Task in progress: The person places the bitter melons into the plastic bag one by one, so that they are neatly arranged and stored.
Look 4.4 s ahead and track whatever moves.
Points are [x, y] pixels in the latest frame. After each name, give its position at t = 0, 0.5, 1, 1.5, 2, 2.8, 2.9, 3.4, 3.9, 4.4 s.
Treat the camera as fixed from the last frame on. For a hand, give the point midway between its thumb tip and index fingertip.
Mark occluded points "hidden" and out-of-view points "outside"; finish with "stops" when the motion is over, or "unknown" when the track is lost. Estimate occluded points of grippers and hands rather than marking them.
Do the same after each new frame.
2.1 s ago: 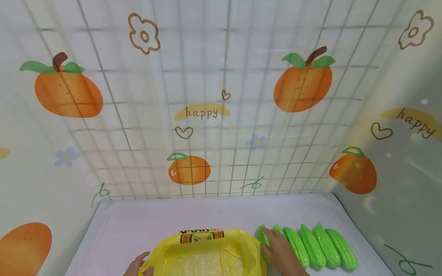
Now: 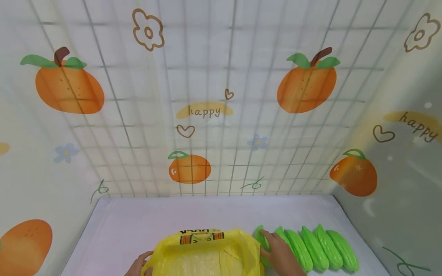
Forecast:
green bitter melon: [264, 242] [264, 243] [266, 244] [271, 243] [271, 238] [266, 233] [264, 232] [256, 233] [242, 241] [230, 248]
right hand: [271, 237] [271, 236] [274, 234] [279, 230] [280, 227] [276, 219] [276, 219] [269, 220] [255, 227] [243, 233]

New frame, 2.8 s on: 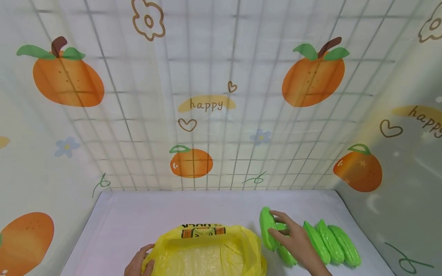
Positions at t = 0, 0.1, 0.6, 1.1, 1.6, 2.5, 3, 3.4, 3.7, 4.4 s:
green bitter melon: [268, 228] [266, 228] [259, 229] [244, 237] [232, 244] [215, 253] [210, 255] [203, 257] [200, 262] [189, 265]
right hand: [279, 215] [278, 215] [271, 216] [258, 222] [245, 229] [229, 236] [223, 237] [217, 241] [214, 246] [205, 247]

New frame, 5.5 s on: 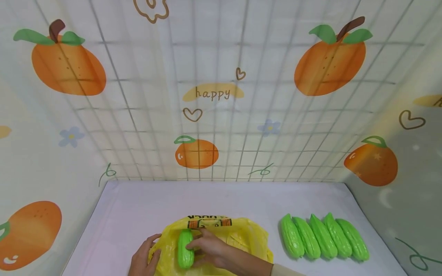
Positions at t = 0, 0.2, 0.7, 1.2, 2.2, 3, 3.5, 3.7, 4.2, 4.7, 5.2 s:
right hand: [207, 233] [205, 234] [202, 234] [200, 235] [205, 236] [236, 229] [269, 213] [281, 209] [296, 213] [301, 216] [297, 217]

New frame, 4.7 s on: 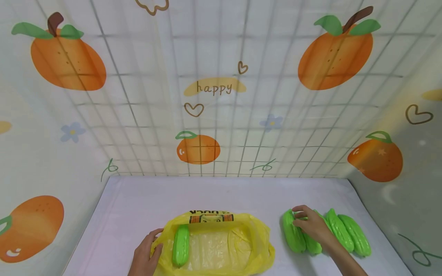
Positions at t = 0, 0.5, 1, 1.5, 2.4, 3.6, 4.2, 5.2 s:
green bitter melon: [292, 232] [291, 232] [287, 232] [287, 232] [288, 233] [284, 230] [278, 223] [267, 217]
right hand: [303, 212] [299, 213] [293, 214] [292, 215] [293, 215] [292, 213] [287, 207] [278, 199]

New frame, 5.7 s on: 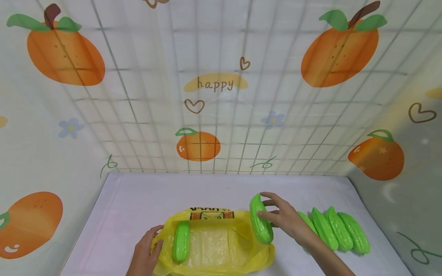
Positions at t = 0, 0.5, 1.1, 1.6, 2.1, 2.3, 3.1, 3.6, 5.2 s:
green bitter melon: [260, 219] [251, 221] [237, 223] [226, 231] [214, 247] [211, 249] [197, 242] [196, 240] hidden
right hand: [271, 200] [261, 201] [247, 203] [237, 210] [223, 224] [220, 226] [215, 220] [216, 220] unknown

